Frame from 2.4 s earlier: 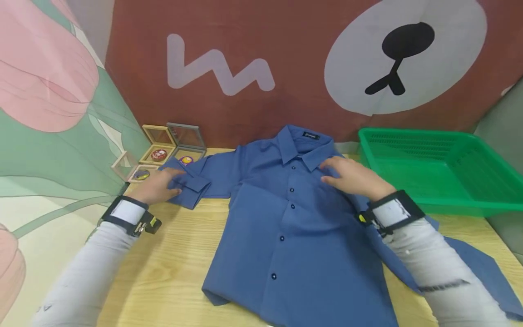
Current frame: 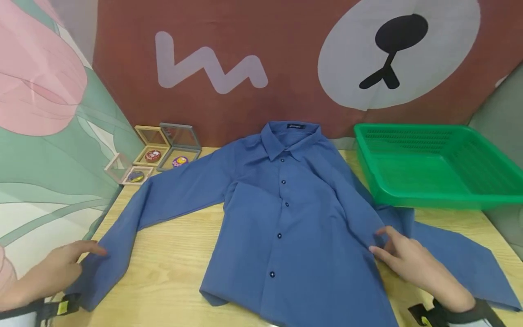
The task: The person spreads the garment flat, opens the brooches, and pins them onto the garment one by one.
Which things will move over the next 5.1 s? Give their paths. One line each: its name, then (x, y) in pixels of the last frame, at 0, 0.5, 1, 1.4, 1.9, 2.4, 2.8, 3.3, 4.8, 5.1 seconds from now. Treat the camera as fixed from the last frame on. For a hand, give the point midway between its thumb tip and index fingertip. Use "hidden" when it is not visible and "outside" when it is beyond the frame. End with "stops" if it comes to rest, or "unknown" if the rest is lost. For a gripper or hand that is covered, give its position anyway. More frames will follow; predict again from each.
right hand: (374, 245) (383, 269) (314, 218) (311, 214) unknown

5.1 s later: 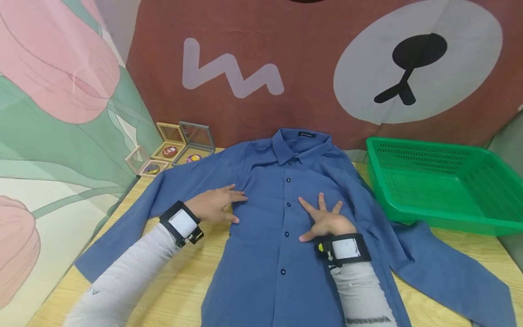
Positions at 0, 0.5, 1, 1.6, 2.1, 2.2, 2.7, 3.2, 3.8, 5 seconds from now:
round purple and yellow brooch: (194, 159) (194, 159) (194, 159) (194, 159) (194, 159) (194, 159) (194, 159) (197, 157) (198, 157) (184, 150)
left hand: (245, 211) (223, 182) (201, 155) (201, 145) (196, 148) (196, 150) (195, 151) (195, 156) (197, 156) (182, 145)

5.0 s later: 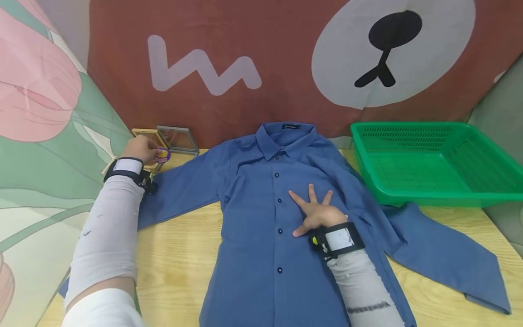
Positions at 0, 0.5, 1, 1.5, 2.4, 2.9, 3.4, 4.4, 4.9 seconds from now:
round purple and yellow brooch: (163, 155) (158, 144) (188, 151) (218, 155) (273, 184) (285, 189) (289, 190) (293, 184) (287, 182)
left hand: (161, 151) (155, 139) (184, 145) (213, 149) (268, 181) (283, 183) (287, 186) (292, 193) (288, 191)

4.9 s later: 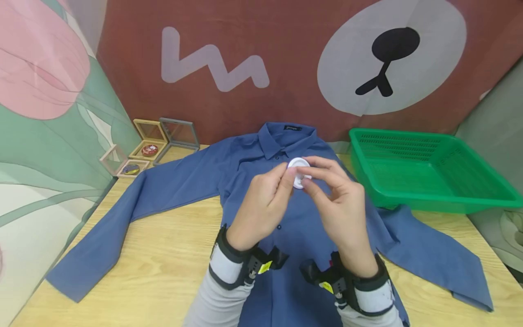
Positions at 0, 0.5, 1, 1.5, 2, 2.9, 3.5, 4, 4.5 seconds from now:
round purple and yellow brooch: (298, 173) (301, 172) (296, 169) (286, 187) (286, 186) (287, 182) (286, 186) (291, 181) (294, 179)
left hand: (298, 181) (297, 179) (291, 178) (288, 173) (287, 178) (285, 172) (286, 178) stops
right hand: (303, 176) (317, 162) (298, 185) (293, 196) (293, 194) (288, 194) (290, 200) (299, 183) (303, 177)

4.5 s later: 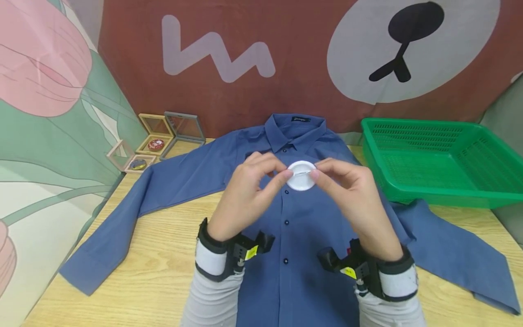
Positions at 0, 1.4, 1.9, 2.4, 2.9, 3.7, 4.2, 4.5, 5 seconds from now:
round purple and yellow brooch: (302, 175) (304, 170) (304, 170) (300, 168) (282, 140) (276, 141) (268, 152) (271, 158) (274, 160)
left hand: (294, 178) (296, 164) (305, 171) (301, 169) (285, 141) (280, 140) (275, 152) (274, 158) (276, 157)
right hand: (311, 173) (308, 170) (305, 166) (307, 163) (290, 145) (277, 160) stops

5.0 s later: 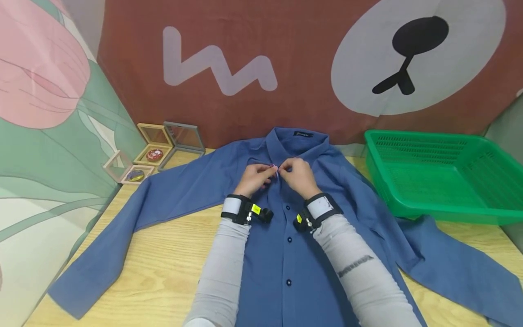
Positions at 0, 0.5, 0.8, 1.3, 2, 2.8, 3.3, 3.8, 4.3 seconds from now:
left hand: (278, 168) (279, 170) (280, 171) (280, 171) (278, 166) (276, 169) (279, 170) (279, 179) (277, 180)
right hand: (283, 169) (283, 170) (283, 173) (283, 173) (283, 169) (278, 177) (283, 175) (297, 174) (296, 183)

